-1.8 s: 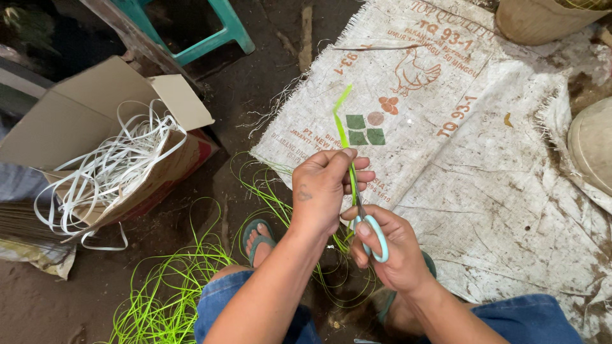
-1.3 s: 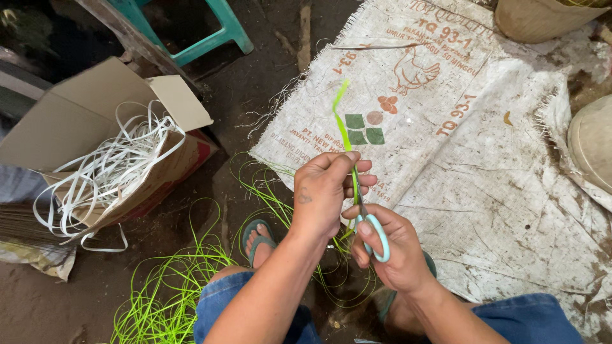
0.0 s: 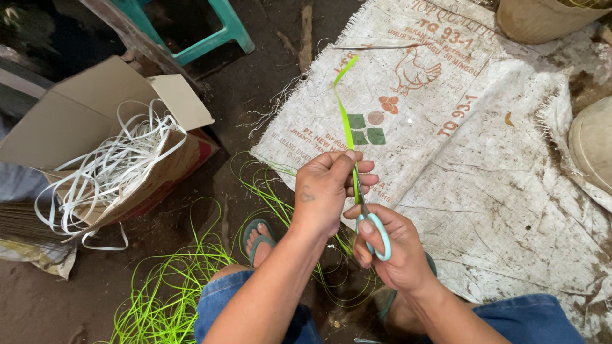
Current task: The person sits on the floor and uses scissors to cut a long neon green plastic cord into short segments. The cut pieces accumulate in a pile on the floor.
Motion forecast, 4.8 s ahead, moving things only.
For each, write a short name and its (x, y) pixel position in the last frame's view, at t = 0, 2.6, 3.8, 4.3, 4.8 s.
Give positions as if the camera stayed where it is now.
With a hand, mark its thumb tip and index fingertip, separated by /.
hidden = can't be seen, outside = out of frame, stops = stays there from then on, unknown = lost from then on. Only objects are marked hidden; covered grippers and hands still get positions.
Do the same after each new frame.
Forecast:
long neon green plastic strip: (355, 170) (346, 151) hidden hidden hidden
left hand: (350, 155)/(361, 158) (343, 175)/(344, 174) unknown
right hand: (361, 224)/(347, 219) (348, 248)/(347, 239) unknown

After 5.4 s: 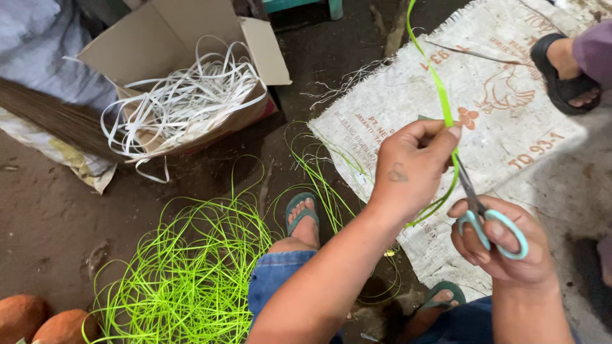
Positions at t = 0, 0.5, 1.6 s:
scissors with light blue handles: (478, 214) (479, 207) (463, 208)
long neon green plastic strip: (453, 151) (457, 139) (464, 141)
left hand: (458, 129)/(458, 136) (456, 116)/(471, 121) (463, 121)/(469, 131)
right hand: (496, 225)/(457, 211) (500, 219)/(455, 211) (458, 213)/(440, 199)

